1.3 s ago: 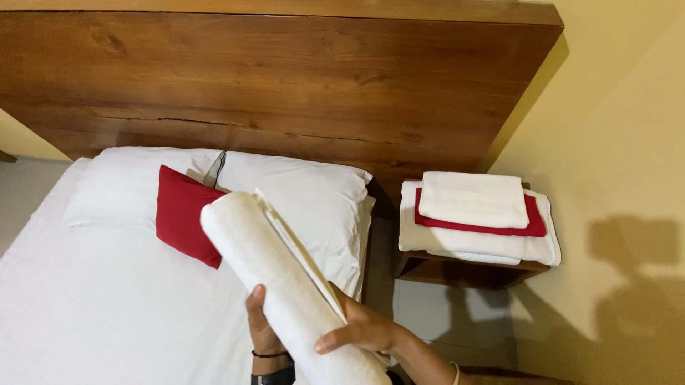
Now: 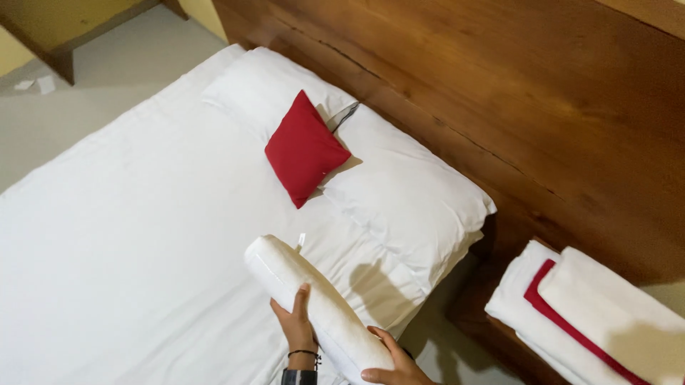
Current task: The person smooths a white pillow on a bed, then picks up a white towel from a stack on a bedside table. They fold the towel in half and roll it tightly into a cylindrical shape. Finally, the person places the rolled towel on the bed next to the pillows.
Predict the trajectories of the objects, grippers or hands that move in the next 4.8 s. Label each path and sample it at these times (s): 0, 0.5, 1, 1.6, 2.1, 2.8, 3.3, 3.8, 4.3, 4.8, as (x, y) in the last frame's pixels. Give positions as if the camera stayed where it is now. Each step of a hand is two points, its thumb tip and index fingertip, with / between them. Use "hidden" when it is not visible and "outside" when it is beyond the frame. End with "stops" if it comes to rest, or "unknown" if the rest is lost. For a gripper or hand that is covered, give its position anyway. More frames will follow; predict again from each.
rolled white towel: (319, 310) (333, 291) (331, 258) (338, 267) (340, 287) stops
folded white towel: (619, 318) (619, 318) (619, 318) (619, 318) (619, 318) (619, 318) (619, 318) (619, 318) (619, 318) (552, 332)
left hand: (306, 286)/(281, 287) (332, 272)/(310, 266) (324, 249)/(303, 254) (329, 256)/(303, 251) (330, 287)/(309, 282) (487, 356)/(477, 326) (513, 356)/(515, 327) (520, 345)/(524, 320) (513, 350)/(524, 328) (515, 345)/(526, 321)
right hand: (366, 375)/(367, 329) (355, 355)/(362, 320) (359, 294)/(366, 269) (356, 299)/(367, 279) (428, 332)/(438, 324) outside/(510, 381) (529, 374)/(541, 364) (547, 367)/(564, 341) (549, 361)/(560, 335) (566, 352)/(568, 346)

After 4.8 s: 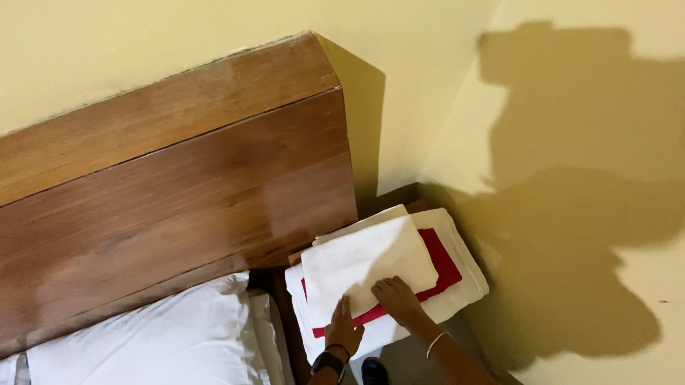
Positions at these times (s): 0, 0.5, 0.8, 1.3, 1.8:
folded white towel: (367, 267) (380, 344) outside outside outside
left hand: (357, 326)/(345, 295) (358, 344)/(355, 317) outside/(378, 354) outside outside
right hand: (380, 296)/(376, 289) (384, 327)/(380, 322) (406, 360)/(399, 349) outside outside

